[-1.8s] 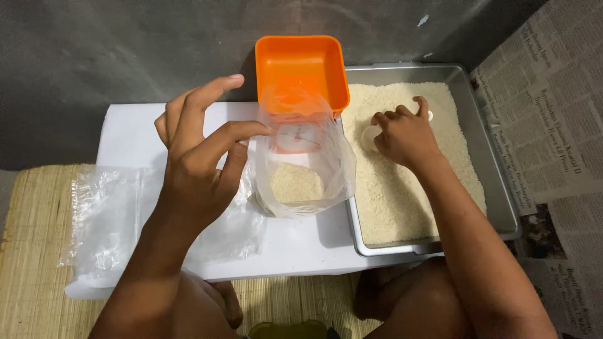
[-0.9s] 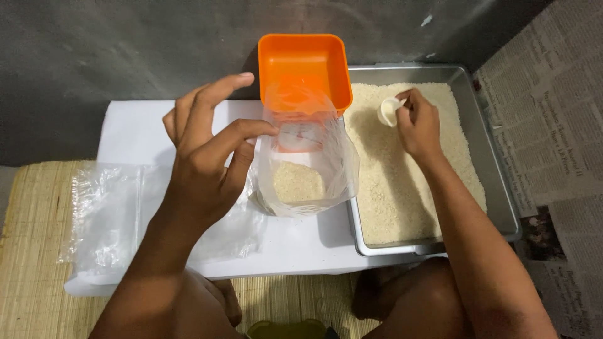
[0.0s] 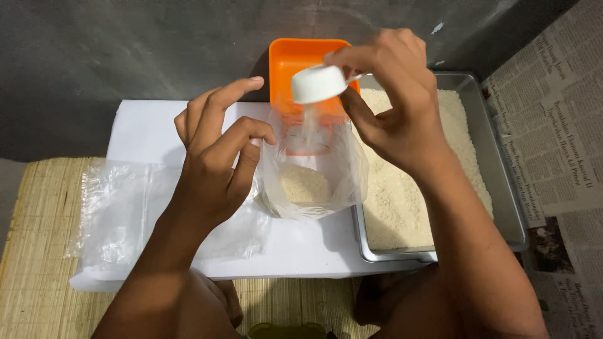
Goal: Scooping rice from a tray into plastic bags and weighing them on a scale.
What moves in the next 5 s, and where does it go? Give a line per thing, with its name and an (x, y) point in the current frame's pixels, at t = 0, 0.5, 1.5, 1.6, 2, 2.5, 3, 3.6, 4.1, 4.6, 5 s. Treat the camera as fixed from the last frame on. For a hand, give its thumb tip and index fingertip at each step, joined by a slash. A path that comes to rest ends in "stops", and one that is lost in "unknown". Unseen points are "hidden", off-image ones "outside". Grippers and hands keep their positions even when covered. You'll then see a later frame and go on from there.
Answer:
white plastic measuring scoop: (328, 83) (443, 61) (464, 96) (456, 93) (403, 137) (409, 127) (415, 118) (421, 139) (426, 160) (438, 125) (454, 109)
left hand: (258, 141)/(273, 145) (422, 330)/(431, 326) (414, 176)/(396, 149) (418, 177)/(401, 151) (416, 175)/(404, 146) (416, 175)/(402, 149) (409, 171)/(406, 152) (426, 187)/(406, 149) (424, 184)/(409, 146) (423, 179)/(408, 150) (422, 179)/(410, 154)
right hand: (340, 90)/(331, 66) (442, 81)/(454, 52) (461, 100)/(467, 97) (448, 98)/(454, 91) (402, 141)/(400, 140) (368, 107)/(364, 94) (421, 125)/(424, 123) (413, 167)/(410, 171) (417, 144)/(416, 160) (444, 119)/(443, 124) (467, 103)/(459, 113)

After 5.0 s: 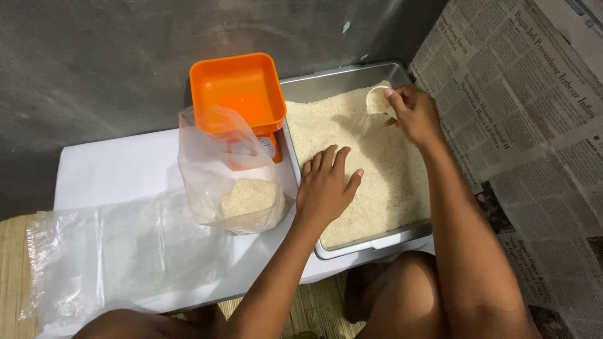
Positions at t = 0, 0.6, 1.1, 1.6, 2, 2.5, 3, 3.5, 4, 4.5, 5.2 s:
white plastic measuring scoop: (382, 99) (395, 103) (379, 109) (285, 97) (217, 119) (200, 121) (200, 120) (238, 106) (350, 212) (346, 145) (318, 133)
left hand: (360, 172)/(347, 150) (335, 176)/(348, 169) (375, 266)/(371, 270) (211, 204)/(198, 205) (156, 172)/(167, 145) (156, 194)/(169, 139) (157, 195)/(171, 141) (203, 238)/(193, 193) (335, 276)/(355, 255) (351, 187)/(326, 157) (344, 189)/(323, 159)
right hand: (389, 91)/(388, 101) (404, 101)/(404, 90) (393, 107)/(389, 102) (303, 93)/(285, 86) (231, 116)/(219, 96) (225, 129)/(198, 97) (228, 122)/(200, 106) (260, 107)/(250, 91) (366, 211)/(344, 205) (352, 148)/(346, 146) (334, 135)/(328, 132)

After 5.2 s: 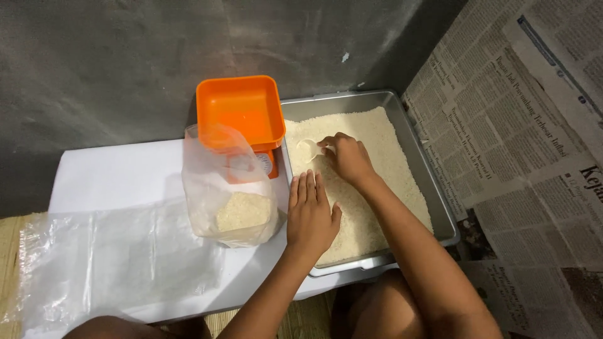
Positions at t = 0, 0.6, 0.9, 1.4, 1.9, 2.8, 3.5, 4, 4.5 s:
white plastic measuring scoop: (313, 150) (354, 147) (357, 154) (323, 121) (243, 137) (251, 148) (291, 163) (311, 171) (311, 171)
left hand: (335, 204)/(316, 174) (337, 203)/(321, 176) (339, 204)/(335, 179) (337, 305)/(345, 289) (176, 198)/(166, 146) (164, 203)/(148, 158) (201, 221)/(205, 204) (176, 209)/(178, 208) (172, 197)/(175, 200)
right hand: (328, 153)/(322, 149) (365, 142)/(363, 145) (381, 137)/(377, 149) (341, 114)/(347, 136) (256, 151)/(256, 152) (258, 156)/(270, 162) (271, 212)/(262, 183) (290, 195)/(293, 189) (281, 191)/(287, 187)

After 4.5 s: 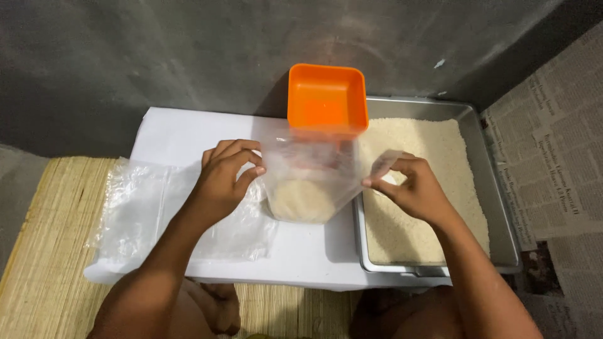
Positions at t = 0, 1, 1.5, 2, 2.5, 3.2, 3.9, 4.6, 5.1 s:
clear plastic bag with rice: (309, 182) (302, 202) (301, 210) (309, 223) (315, 216) (317, 209) (350, 12) (339, 23) (338, 32)
left hand: (264, 167)/(264, 171) (265, 147)/(275, 149) (291, 196)/(308, 197) (264, 215)/(284, 201) (280, 188)/(298, 175) (283, 184)/(286, 182) outside outside (244, 88)/(255, 80)
right hand: (362, 185)/(369, 183) (346, 256)/(335, 253) (275, 257)/(319, 234) (280, 245)/(321, 218) (301, 272)/(329, 252) (332, 253)/(334, 242) (417, 13)/(403, 14) (392, 26)/(383, 24) (416, 109)/(400, 100)

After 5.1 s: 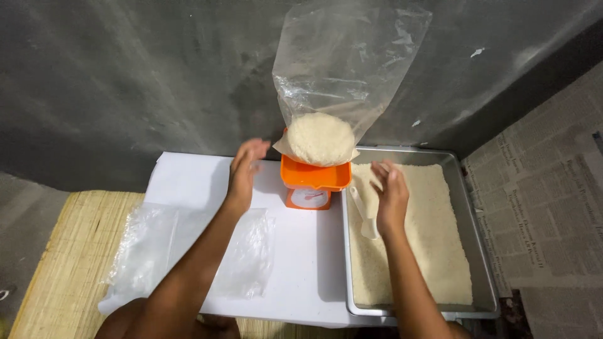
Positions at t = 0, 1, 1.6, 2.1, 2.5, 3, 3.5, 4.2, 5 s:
white plastic measuring scoop: (366, 218) (366, 218) (366, 218) (366, 218) (366, 218) (366, 218) (366, 218) (366, 218) (391, 220)
clear plastic bag with rice: (330, 105) (332, 106) (311, 171) (294, 238) (292, 241) (293, 240) stops
left hand: (251, 150)/(261, 141) (313, 166)/(296, 115) (288, 232)/(276, 178) (278, 274)/(270, 239) (272, 249)/(268, 218) (286, 195)/(280, 198) (293, 216)/(282, 223) (254, 253)/(267, 223) (291, 268)/(284, 260)
right hand: (396, 171)/(385, 160) (332, 168)/(342, 130) (327, 232)/(332, 187) (303, 275)/(314, 244) (327, 259)/(332, 235) (327, 221)/(344, 242) (329, 260)/(325, 200) (373, 214)/(373, 213) (392, 225)/(393, 215)

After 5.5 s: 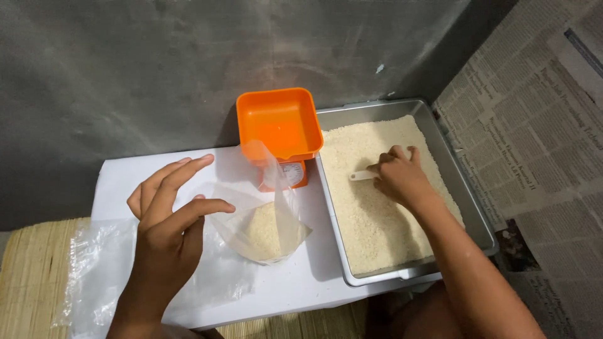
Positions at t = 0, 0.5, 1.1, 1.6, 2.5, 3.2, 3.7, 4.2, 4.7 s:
white plastic measuring scoop: (375, 174) (366, 171) (376, 161) (399, 141) (370, 171) (357, 138) (305, 173) (287, 187) (398, 148)
left hand: (209, 205)/(231, 212) (214, 209)/(232, 213) (215, 215)/(229, 215) (221, 217)/(231, 217) (224, 209)/(232, 200) (207, 218)/(228, 199) (214, 215)/(229, 210) (222, 216)/(230, 216) (210, 216)/(230, 204)
right hand: (378, 182)/(371, 170) (369, 183)/(363, 167) (385, 166)/(377, 156) (395, 144)/(396, 137) (390, 169)/(372, 167) (392, 159)/(382, 142) (340, 204)/(329, 172) (325, 213)/(303, 208) (420, 153)/(414, 143)

